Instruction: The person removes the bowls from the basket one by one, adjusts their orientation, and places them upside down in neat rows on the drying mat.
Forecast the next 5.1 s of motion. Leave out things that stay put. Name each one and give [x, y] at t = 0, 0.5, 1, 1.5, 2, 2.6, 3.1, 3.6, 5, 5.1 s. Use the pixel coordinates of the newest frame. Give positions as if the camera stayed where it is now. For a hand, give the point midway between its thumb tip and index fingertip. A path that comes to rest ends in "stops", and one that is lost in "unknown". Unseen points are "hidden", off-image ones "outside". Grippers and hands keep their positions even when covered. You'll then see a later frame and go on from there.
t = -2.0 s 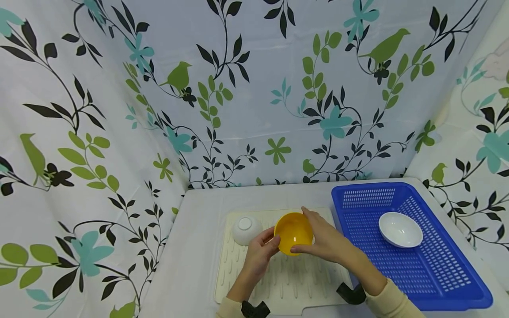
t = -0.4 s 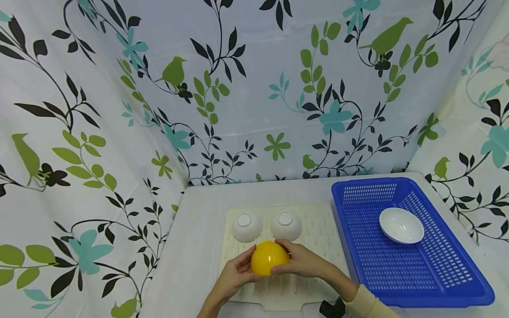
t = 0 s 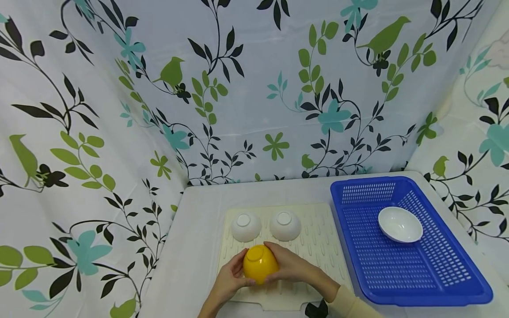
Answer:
right hand: [258, 260] [255, 261] [256, 260] [256, 260] [261, 258] [272, 252] [306, 231] [341, 215] [383, 223] [383, 223]

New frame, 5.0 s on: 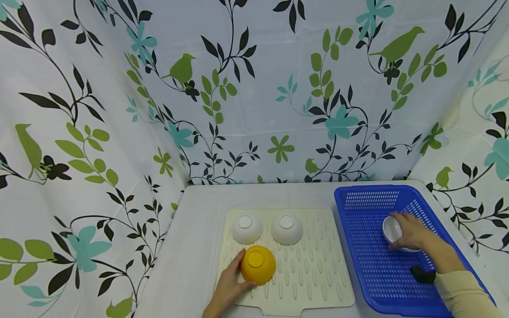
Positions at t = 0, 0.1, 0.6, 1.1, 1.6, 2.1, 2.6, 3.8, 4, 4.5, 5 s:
white bowl: [397, 231] [397, 231] [393, 233] [384, 226] [370, 220] [342, 226] [316, 234] [291, 250] [292, 250] [295, 247] [290, 243]
left hand: [247, 264] [247, 265] [247, 264] [247, 265] [246, 266] [246, 265] [261, 253] [281, 247] [282, 247] [278, 246] [276, 245]
right hand: [386, 230] [386, 230] [381, 231] [373, 223] [355, 218] [329, 224] [304, 233] [280, 247] [281, 246] [287, 239] [296, 237]

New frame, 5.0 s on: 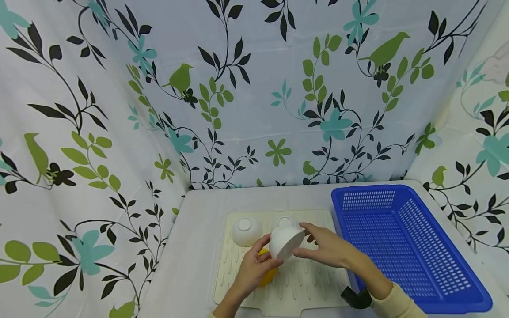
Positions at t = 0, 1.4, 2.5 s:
white bowl: [286, 242] [304, 261] [304, 266]
left hand: [274, 245] [294, 258] [295, 263]
right hand: [292, 236] [304, 261] [308, 263]

